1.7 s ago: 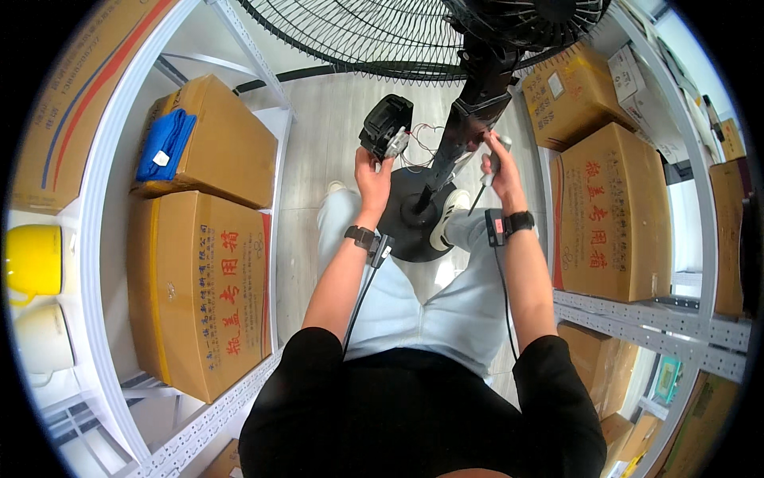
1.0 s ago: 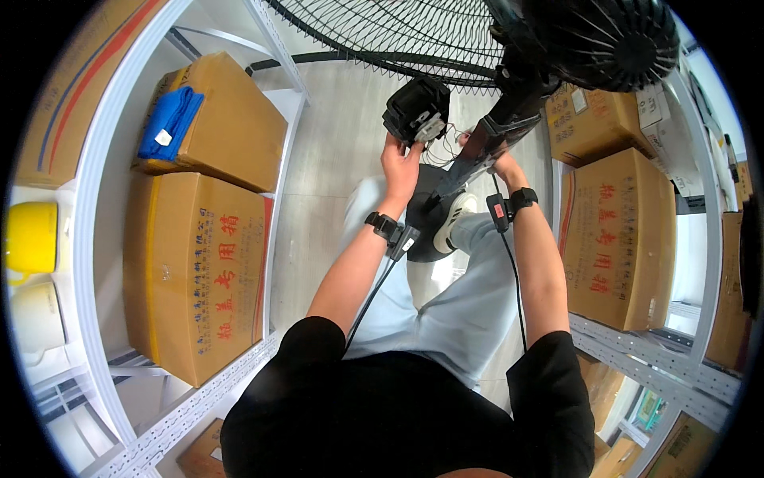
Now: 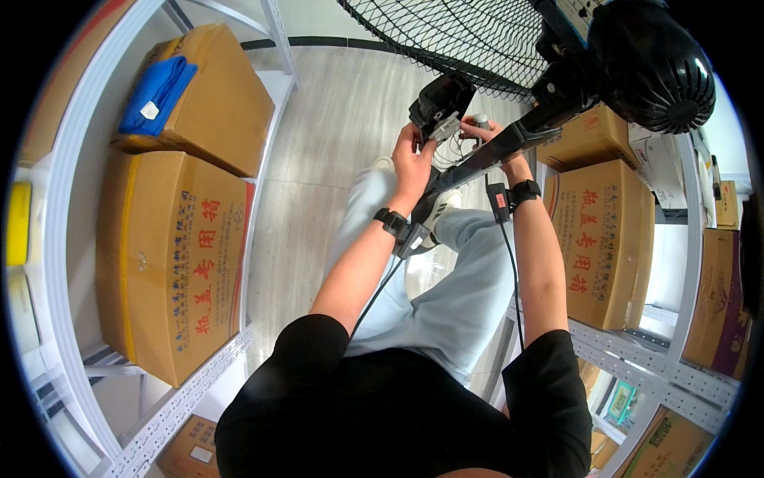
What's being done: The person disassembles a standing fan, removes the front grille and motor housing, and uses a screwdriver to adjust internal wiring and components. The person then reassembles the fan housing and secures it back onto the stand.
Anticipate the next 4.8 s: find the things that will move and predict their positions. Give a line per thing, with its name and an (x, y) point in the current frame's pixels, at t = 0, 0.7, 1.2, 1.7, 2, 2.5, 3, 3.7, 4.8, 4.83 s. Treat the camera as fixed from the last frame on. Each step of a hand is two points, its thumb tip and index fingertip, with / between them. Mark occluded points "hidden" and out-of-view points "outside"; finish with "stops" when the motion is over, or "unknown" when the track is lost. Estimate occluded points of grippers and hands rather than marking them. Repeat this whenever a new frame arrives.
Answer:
black fan switch housing cover: (442, 108) (437, 105) (461, 113) (471, 115) (473, 115) (471, 122) (470, 127) (470, 134) stops
gray-handled screwdriver: (480, 124) (491, 171) (489, 175) (486, 177) stops
left hand: (433, 140)/(423, 127) (436, 139)/(424, 123) (442, 149)/(431, 125) (446, 153)/(440, 124) (447, 154)/(441, 124) (446, 157)/(443, 122) (447, 155)/(450, 128) (447, 155)/(453, 135) (477, 169)/(460, 120) (477, 168)/(459, 119)
right hand: (462, 124)/(458, 120) (476, 137)/(474, 137) (496, 135)/(486, 131) (494, 147)/(491, 142) (492, 145)/(489, 140) (497, 140)/(492, 142) (494, 139)/(493, 141) (499, 143)/(495, 142) (497, 139)/(488, 137) (497, 139)/(488, 135)

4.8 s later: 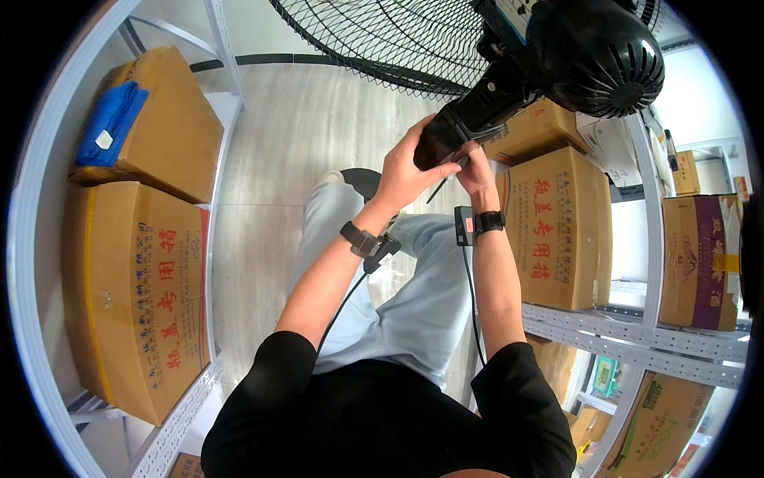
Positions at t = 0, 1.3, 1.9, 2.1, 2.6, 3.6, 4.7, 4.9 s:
black fan switch housing cover: (442, 135) (429, 145) (430, 148) stops
gray-handled screwdriver: (454, 170) (456, 173) (440, 194) (442, 196) (443, 197) (442, 194) (450, 191) (449, 194)
left hand: (452, 167)/(432, 120) (389, 161)/(404, 166) (400, 170)/(403, 165) (401, 170)/(404, 165) (400, 169)/(401, 164) (399, 169)/(399, 164) (409, 194)/(395, 161) (405, 194)/(393, 162)
right hand: (465, 138)/(455, 135) (482, 145)/(465, 136) (445, 148)/(432, 156) (445, 153)/(433, 158) (447, 159)/(438, 163) (449, 152)/(438, 153) (437, 153)/(431, 159) (436, 158)/(429, 165)

